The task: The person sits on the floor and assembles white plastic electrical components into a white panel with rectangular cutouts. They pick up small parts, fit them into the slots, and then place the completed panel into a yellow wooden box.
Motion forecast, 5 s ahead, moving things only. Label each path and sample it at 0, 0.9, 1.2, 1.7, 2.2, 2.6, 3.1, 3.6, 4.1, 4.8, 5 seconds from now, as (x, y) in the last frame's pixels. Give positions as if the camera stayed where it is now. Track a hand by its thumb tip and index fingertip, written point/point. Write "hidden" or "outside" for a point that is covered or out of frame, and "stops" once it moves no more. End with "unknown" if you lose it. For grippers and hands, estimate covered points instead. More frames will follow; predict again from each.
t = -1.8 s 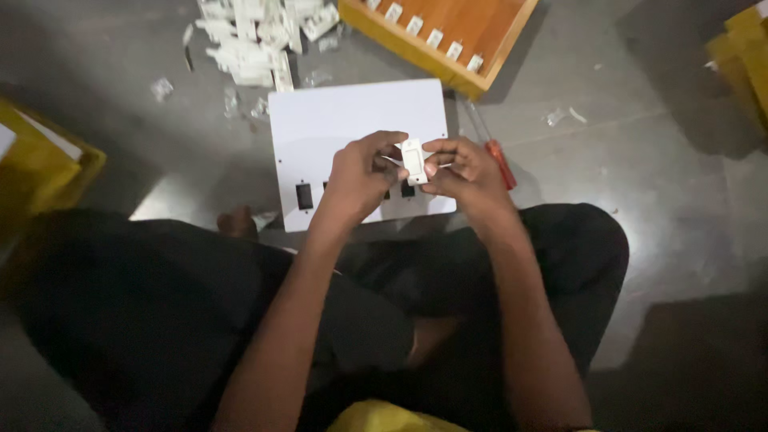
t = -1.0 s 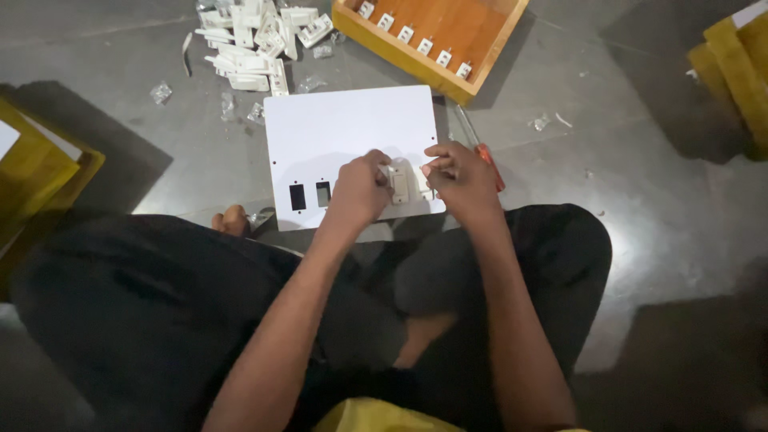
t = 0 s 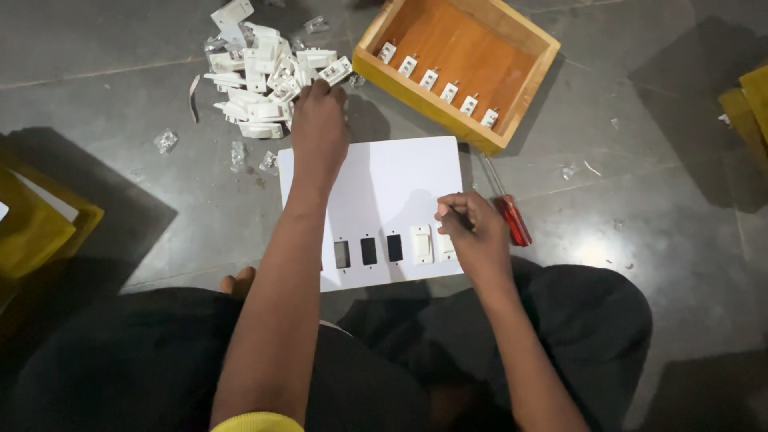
small clear plastic screw packet: (371, 127) (442, 156) (442, 158) (440, 159) (439, 162) (439, 164) (435, 176) (431, 157) (436, 161) (429, 158) (441, 159)
left hand: (335, 117)/(342, 105) (438, 164)/(435, 145) (441, 158)/(433, 155) (430, 154)/(427, 156) (439, 155)/(436, 155) (438, 160)/(432, 157) (426, 167)/(429, 161) (422, 155)/(428, 152) (430, 161)/(429, 160) (420, 154)/(426, 144) (425, 157)/(431, 149)
right hand: (440, 212)/(441, 206) (443, 167)/(442, 157) (446, 154)/(449, 149) (447, 163)/(443, 158) (444, 162)/(442, 166) (443, 168)/(445, 156) (443, 179)/(450, 171) (480, 181)/(472, 148) (441, 162)/(442, 162) (449, 167)/(447, 162) (450, 156)/(443, 150)

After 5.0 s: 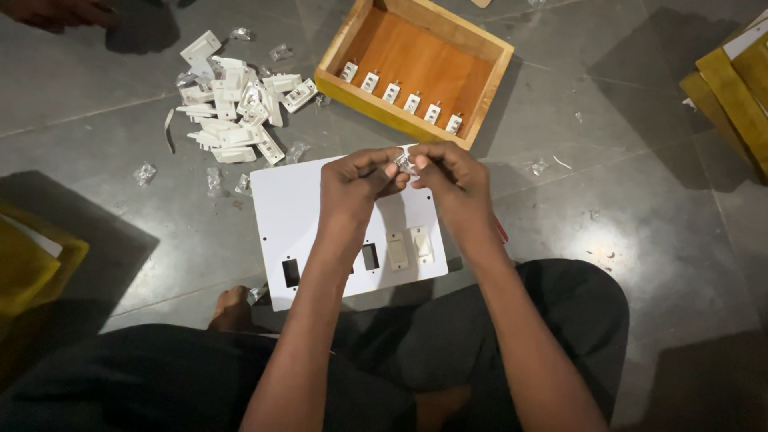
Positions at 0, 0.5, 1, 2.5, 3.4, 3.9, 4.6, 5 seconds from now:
small clear plastic screw packet: (406, 163) (399, 180) (397, 180) (389, 183) (400, 181) (407, 179) stops
left hand: (393, 164)/(399, 155) (389, 176)/(386, 176) (388, 168)/(384, 171) (372, 183)/(373, 180) (392, 183)/(392, 174) (398, 185)/(401, 179) (401, 185)/(401, 181) (404, 182)/(402, 179)
right hand: (417, 160)/(411, 154) (406, 176)/(403, 169) (399, 178)/(395, 172) (405, 188)/(394, 177) (404, 179)/(412, 167) (408, 165)/(408, 158) (423, 158)/(420, 157) (414, 155)/(414, 152)

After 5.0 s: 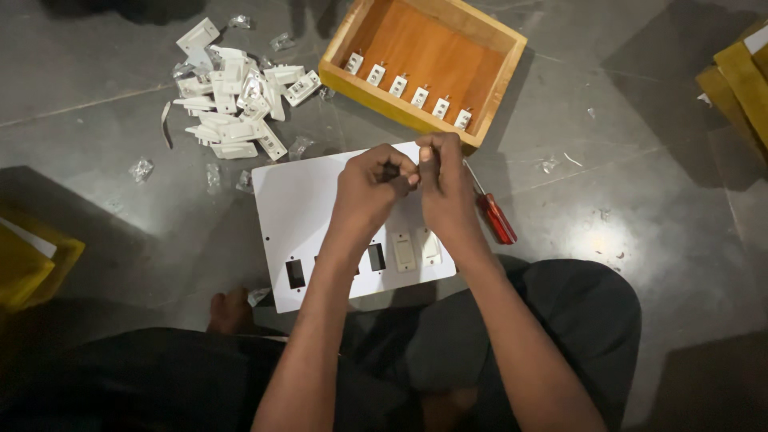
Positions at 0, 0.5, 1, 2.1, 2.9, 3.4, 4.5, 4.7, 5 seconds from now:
small clear plastic screw packet: (418, 175) (418, 175) (420, 175) (414, 169) (414, 170) (415, 177) (414, 177) (403, 176) (398, 181)
left hand: (412, 180)/(411, 176) (411, 181)/(411, 175) (413, 180)/(412, 175) (408, 174)/(405, 169) (408, 176)/(407, 172) (409, 182)/(408, 177) (400, 178)/(403, 173) (386, 174)/(393, 171) (385, 174)/(389, 169)
right hand: (423, 152)/(423, 149) (419, 154)/(426, 149) (423, 159)/(428, 147) (414, 172)/(425, 149) (420, 164)/(427, 149) (419, 173)/(419, 161) (422, 167)/(413, 156) (422, 185)/(406, 167) (419, 192)/(411, 180)

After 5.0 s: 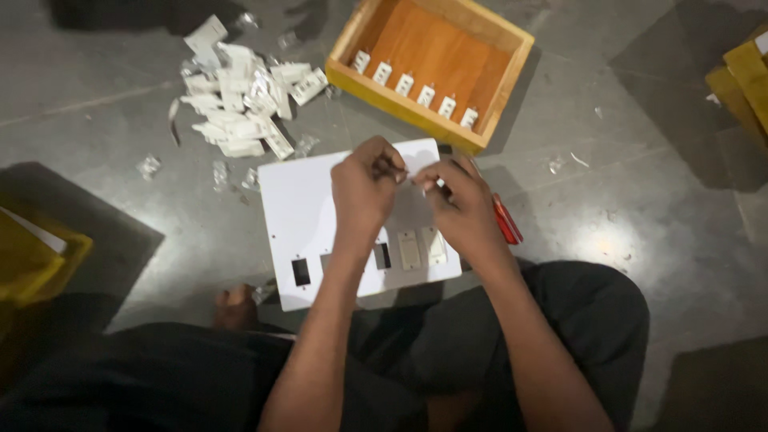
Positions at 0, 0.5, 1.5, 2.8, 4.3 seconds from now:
small clear plastic screw packet: (408, 178) (413, 185) (416, 178) (410, 230) (387, 202)
left hand: (394, 170)/(398, 165) (401, 175)/(402, 171) (403, 180)/(403, 173) (411, 257)/(408, 222) (374, 203)/(371, 195)
right hand: (428, 188)/(420, 177) (421, 194)/(421, 180) (432, 193)/(427, 180) (429, 232)/(420, 222) (403, 201)/(397, 190)

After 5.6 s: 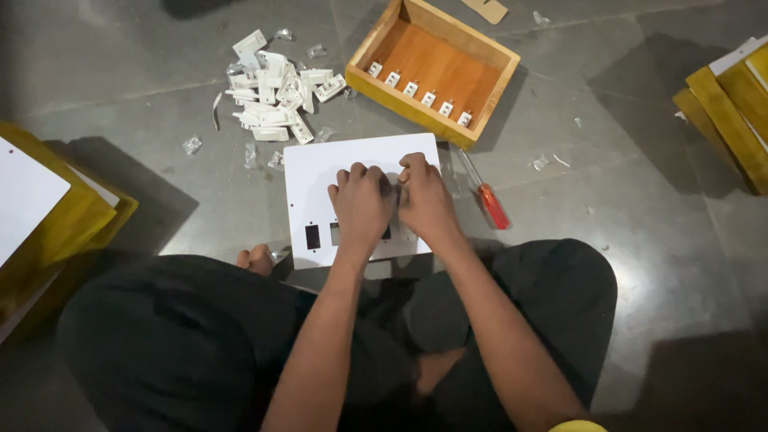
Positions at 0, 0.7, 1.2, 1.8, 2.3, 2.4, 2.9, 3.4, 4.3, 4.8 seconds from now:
left hand: (390, 189)/(382, 186) (388, 180)/(388, 177) (349, 185)/(341, 170) (393, 191)/(395, 177) (396, 185)/(398, 175) (397, 185)/(398, 176) (396, 184)/(399, 176) (393, 187)/(398, 178) (402, 194)/(397, 184) (404, 195)/(396, 186)
right hand: (406, 189)/(404, 163) (408, 180)/(409, 177) (416, 184)/(413, 175) (402, 188)/(404, 183) (407, 175)/(410, 189) (409, 179)/(408, 186) (410, 177)/(412, 188) (409, 187)/(408, 183) (415, 188)/(420, 192) (414, 189)/(413, 188)

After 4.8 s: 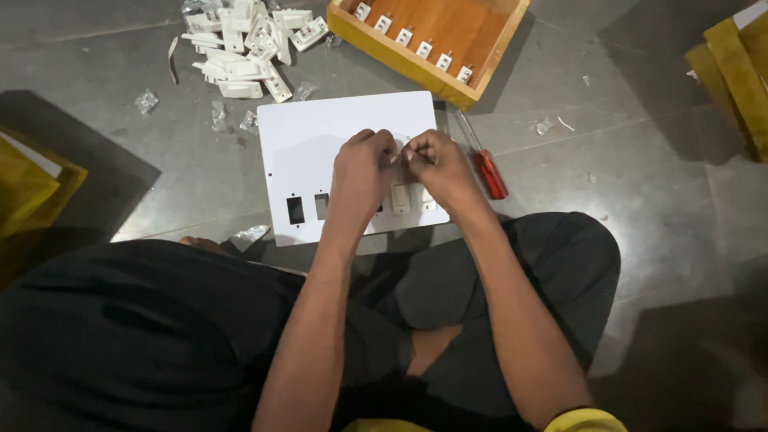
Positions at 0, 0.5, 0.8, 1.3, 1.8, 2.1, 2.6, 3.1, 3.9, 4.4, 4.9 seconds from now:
small clear plastic screw packet: (400, 155) (396, 154) (397, 158) hidden hidden hidden hidden hidden hidden (302, 142) (302, 142)
left hand: (397, 163)/(389, 152) (386, 158)/(389, 149) (393, 165)/(390, 155) (388, 203)/(390, 172) (394, 214)/(394, 176) (392, 214)/(392, 174) (391, 211)/(394, 173) (394, 208)/(392, 168) (348, 156)/(344, 145) (380, 166)/(389, 148) (406, 162)/(410, 149)
right hand: (407, 156)/(406, 154) (403, 147)/(410, 169) (407, 155)/(410, 149) (420, 197)/(423, 193) (416, 208)/(413, 202) (411, 200)/(423, 188) (411, 205)/(422, 193) (419, 202)/(425, 181) (406, 197)/(414, 183) (407, 141)/(413, 137) (421, 144)/(416, 136)

